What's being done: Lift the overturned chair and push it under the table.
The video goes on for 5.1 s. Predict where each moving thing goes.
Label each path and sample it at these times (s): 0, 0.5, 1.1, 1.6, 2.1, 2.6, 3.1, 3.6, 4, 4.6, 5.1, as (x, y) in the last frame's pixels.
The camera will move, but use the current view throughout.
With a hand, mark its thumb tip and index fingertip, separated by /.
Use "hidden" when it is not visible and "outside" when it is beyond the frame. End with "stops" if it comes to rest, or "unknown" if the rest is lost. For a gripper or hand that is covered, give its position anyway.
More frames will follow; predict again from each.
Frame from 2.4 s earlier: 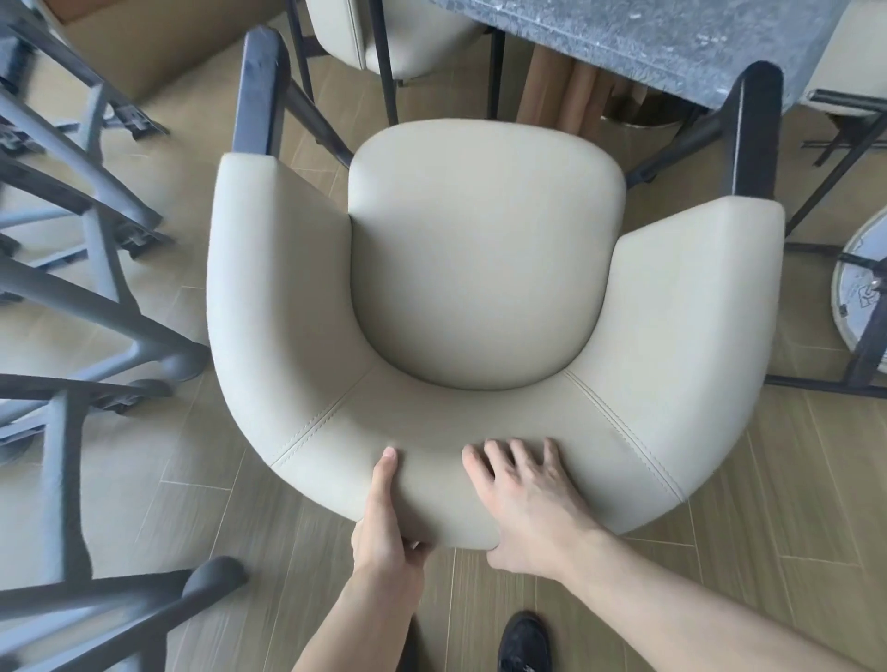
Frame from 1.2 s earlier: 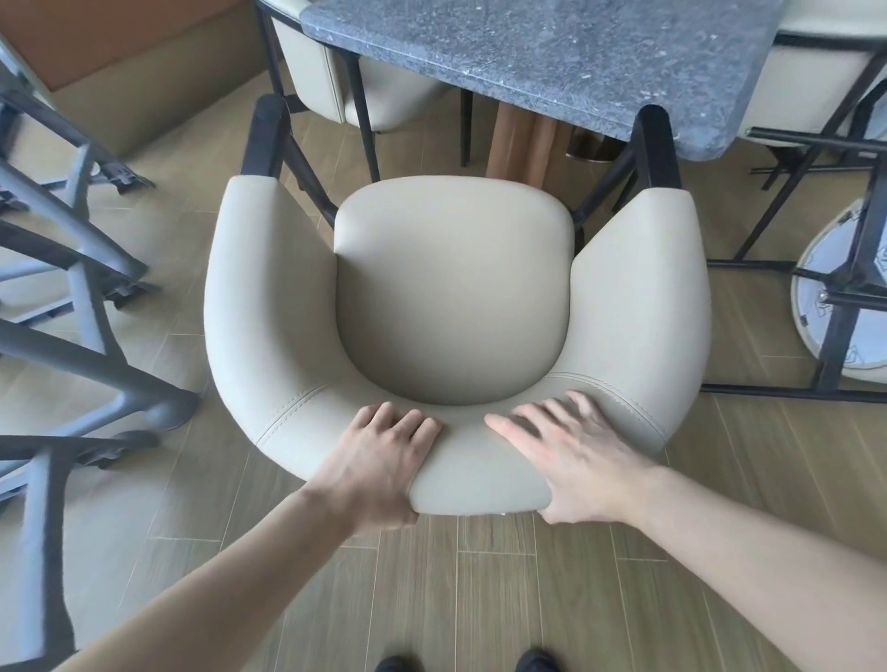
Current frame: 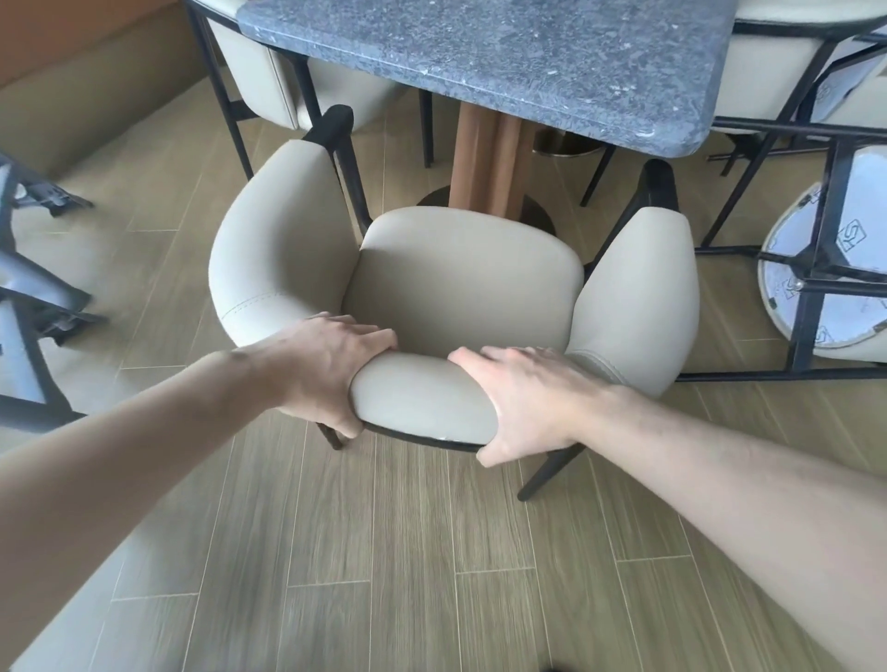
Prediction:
cream armchair with black frame: (457, 312) (459, 290) (456, 295) (456, 291) (438, 280) (399, 242) (398, 218) (403, 208) (407, 206) stops
left hand: (356, 440)/(383, 370) (384, 384)/(403, 324) (360, 379)/(438, 306) (366, 368)/(427, 313) (329, 345)/(371, 299) (253, 276)/(304, 240) (256, 231)/(309, 202) (269, 224)/(327, 196) (278, 216)/(335, 189) (283, 216)/(343, 188) (286, 217)/(345, 184)
right hand: (480, 459)/(460, 370) (478, 403)/(470, 317) (471, 398)/(474, 320) (451, 397)/(485, 322) (403, 381)/(461, 318) (312, 304)/(372, 262) (314, 260)/(371, 224) (327, 249)/(381, 213) (336, 245)/(388, 208) stops

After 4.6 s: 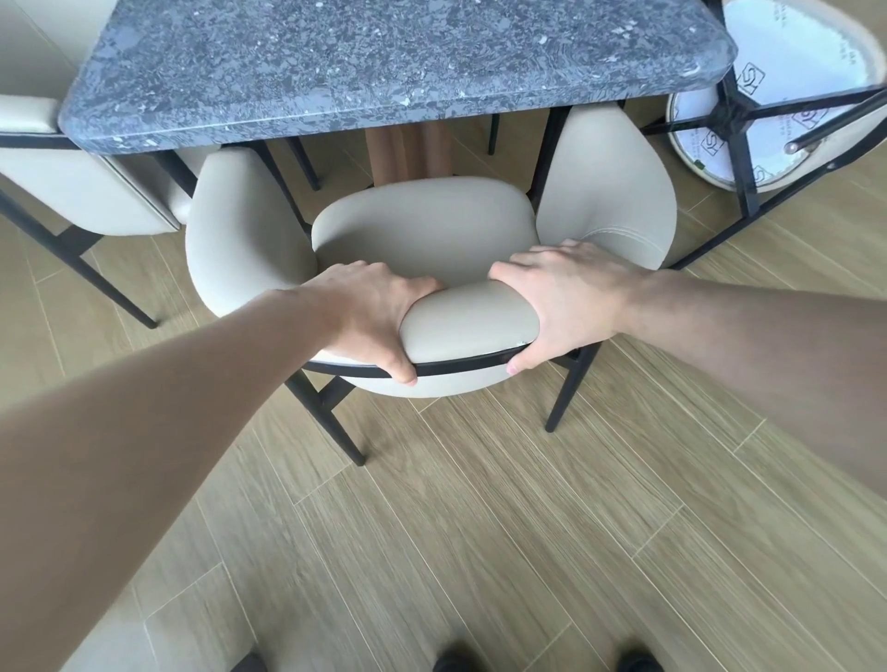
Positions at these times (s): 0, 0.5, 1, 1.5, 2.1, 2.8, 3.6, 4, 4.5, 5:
left hand: (415, 383)/(442, 300) (416, 382)/(442, 295) (429, 373)/(415, 278) (537, 296)/(514, 224) unknown
right hand: (509, 375)/(506, 290) (505, 375)/(505, 289) (513, 356)/(515, 267) (626, 337)/(602, 273) unknown

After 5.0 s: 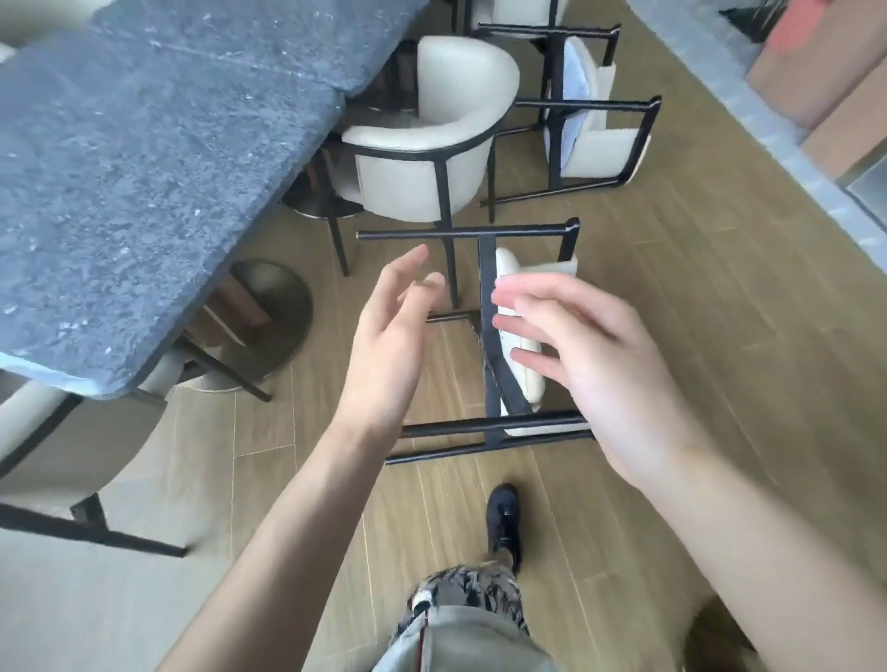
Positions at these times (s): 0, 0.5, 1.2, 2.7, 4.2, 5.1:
cream armchair with black frame: (524, 346) (524, 346) (524, 346) (524, 346) (488, 377) (548, 351)
left hand: (436, 278)/(441, 242) (519, 141)/(503, 130) (699, 203)/(662, 205) (691, 315)/(669, 311) (583, 399)/(572, 400) (664, 364)/(652, 372)
right hand: (519, 297)/(493, 287) (600, 110)/(576, 111) (707, 184)/(715, 187) (681, 261)/(676, 269) (562, 349)/(562, 352) (631, 309)/(626, 313)

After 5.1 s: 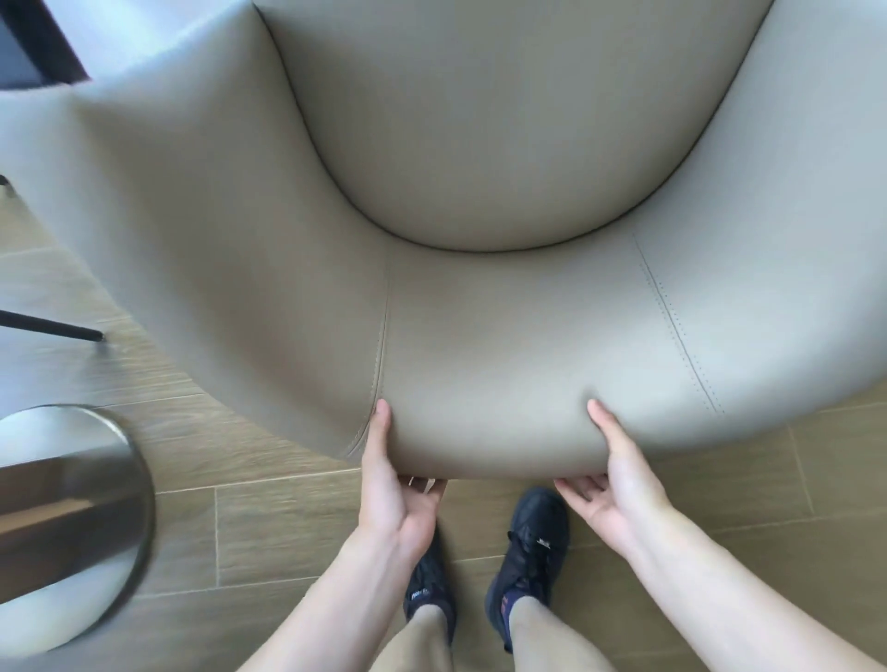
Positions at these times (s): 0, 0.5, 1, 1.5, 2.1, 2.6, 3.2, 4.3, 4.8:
cream armchair with black frame: (499, 222) (513, 51) outside outside outside outside outside outside outside
left hand: (390, 402)/(406, 410) (320, 230)/(361, 289) outside outside outside outside outside outside outside
right hand: (585, 402)/(588, 421) (630, 215)/(634, 301) outside/(665, 101) outside outside outside outside outside outside

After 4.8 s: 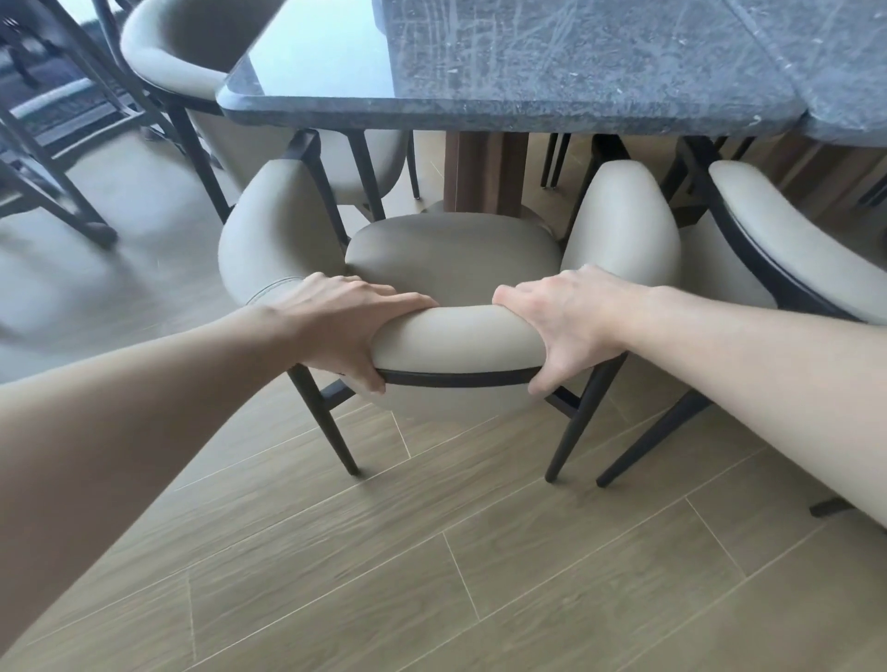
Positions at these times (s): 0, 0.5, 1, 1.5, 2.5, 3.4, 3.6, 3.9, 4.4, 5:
left hand: (388, 391)/(443, 305) (404, 370)/(455, 286) (381, 378)/(433, 294) (396, 375)/(418, 292) unknown
right hand: (533, 392)/(519, 313) (543, 367)/(533, 289) (519, 377)/(517, 298) (528, 358)/(511, 300) unknown

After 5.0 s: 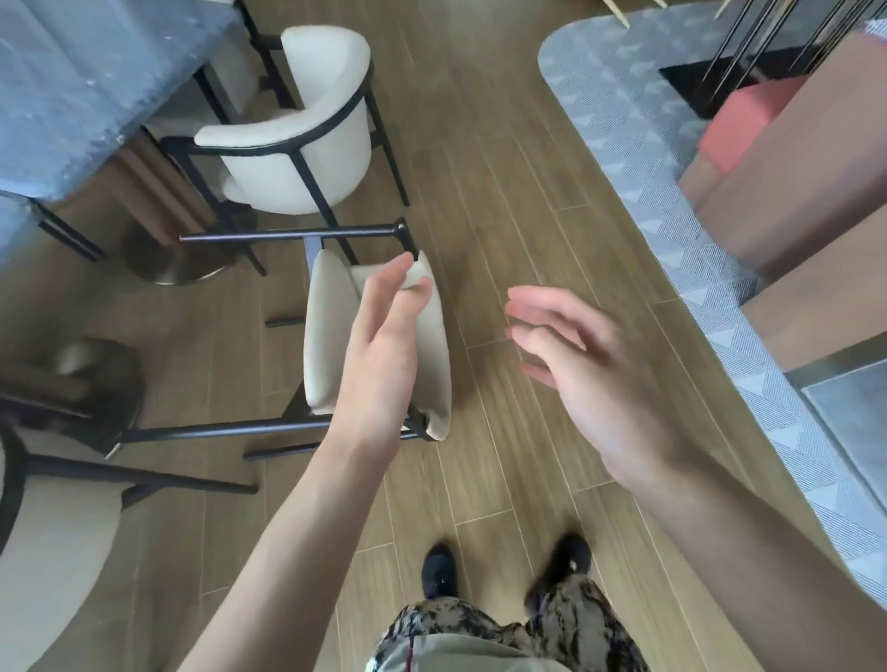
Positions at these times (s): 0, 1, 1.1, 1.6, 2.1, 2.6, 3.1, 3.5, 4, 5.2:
cream armchair with black frame: (353, 339) (353, 339) (353, 339) (353, 339) (353, 339) (353, 339) (353, 339) (353, 339) (392, 355) (400, 295)
left hand: (425, 274)/(425, 243) (426, 129)/(403, 132) (405, 129)/(383, 133) (371, 175)/(363, 170) (408, 245)/(402, 236) (430, 314)/(424, 307) (448, 364)/(448, 358) (442, 387)/(447, 388) (436, 389)/(435, 397) (439, 340)/(453, 351)
right hand: (521, 325)/(506, 289) (488, 128)/(466, 121) (464, 127)/(444, 121) (413, 162)/(397, 163) (429, 219)/(422, 222) (439, 283)/(435, 286) (444, 334)/(445, 338) (438, 345)/(446, 351) (435, 344)/(433, 348) (433, 284)/(447, 288)

